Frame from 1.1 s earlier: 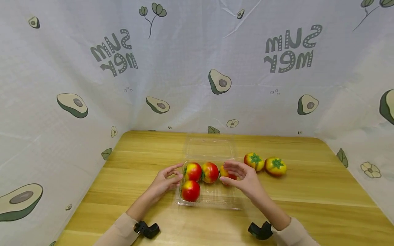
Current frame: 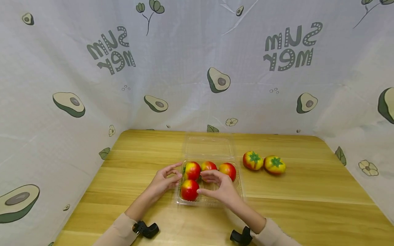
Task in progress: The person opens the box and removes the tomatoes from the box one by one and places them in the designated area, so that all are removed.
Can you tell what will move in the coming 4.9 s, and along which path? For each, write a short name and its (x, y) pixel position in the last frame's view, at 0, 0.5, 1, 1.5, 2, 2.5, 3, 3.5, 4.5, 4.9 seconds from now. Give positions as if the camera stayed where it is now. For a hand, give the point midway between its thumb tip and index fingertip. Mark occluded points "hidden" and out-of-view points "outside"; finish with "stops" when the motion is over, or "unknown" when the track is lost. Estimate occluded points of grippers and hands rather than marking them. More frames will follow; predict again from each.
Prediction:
right hand: (206, 184) (199, 187) (196, 188) stops

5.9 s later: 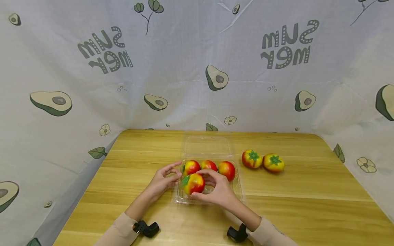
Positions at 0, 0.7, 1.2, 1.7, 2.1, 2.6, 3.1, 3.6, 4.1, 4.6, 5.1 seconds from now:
red and yellow tomato: (194, 184) (202, 177) (210, 174) (217, 171) (224, 168) (234, 166) (243, 165) (252, 163) (259, 163) (267, 163) (273, 163)
right hand: (201, 185) (212, 178) (221, 175) (228, 172) (236, 169) (246, 168) (255, 167) (264, 166) (270, 166) (280, 165) (286, 165)

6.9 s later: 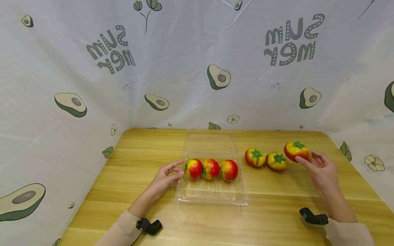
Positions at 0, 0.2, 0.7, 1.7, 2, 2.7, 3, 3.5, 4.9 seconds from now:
red and yellow tomato: (297, 152) (298, 152) (300, 153) (300, 158) (301, 159) (299, 159) (299, 161) stops
right hand: (313, 155) (313, 155) (314, 156) (313, 161) (314, 162) (312, 163) stops

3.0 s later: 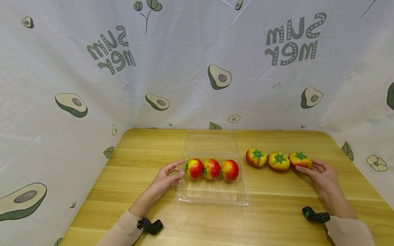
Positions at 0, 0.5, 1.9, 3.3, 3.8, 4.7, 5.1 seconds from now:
right hand: (313, 165) (313, 166) (314, 166) (317, 156) (307, 154) (284, 156) (278, 156)

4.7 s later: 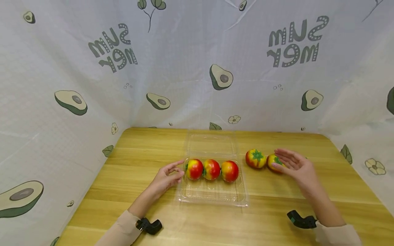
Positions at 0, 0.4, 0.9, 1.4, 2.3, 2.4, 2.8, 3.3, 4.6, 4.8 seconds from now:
right hand: (284, 158) (278, 158) (270, 158) (260, 158) (245, 164) (244, 164) (241, 166) (236, 167) (233, 170) (233, 171)

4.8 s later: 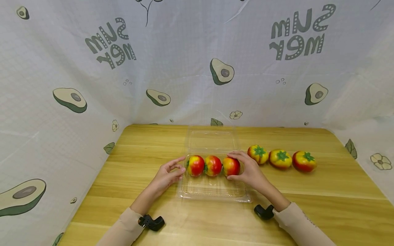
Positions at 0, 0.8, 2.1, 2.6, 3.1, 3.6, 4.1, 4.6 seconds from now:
red and yellow tomato: (231, 167) (232, 166) (232, 164) (233, 163) (234, 162) (234, 160) (239, 157) (245, 156)
right hand: (235, 168) (236, 167) (238, 166) (238, 164) (239, 163) (241, 162) (247, 158) (255, 157)

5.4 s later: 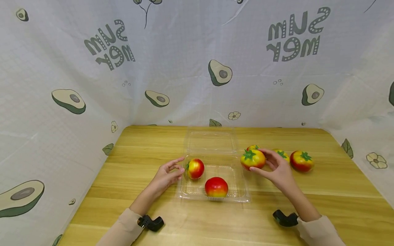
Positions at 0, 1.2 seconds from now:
red and yellow tomato: (253, 160) (259, 168)
right hand: (264, 160) (272, 167)

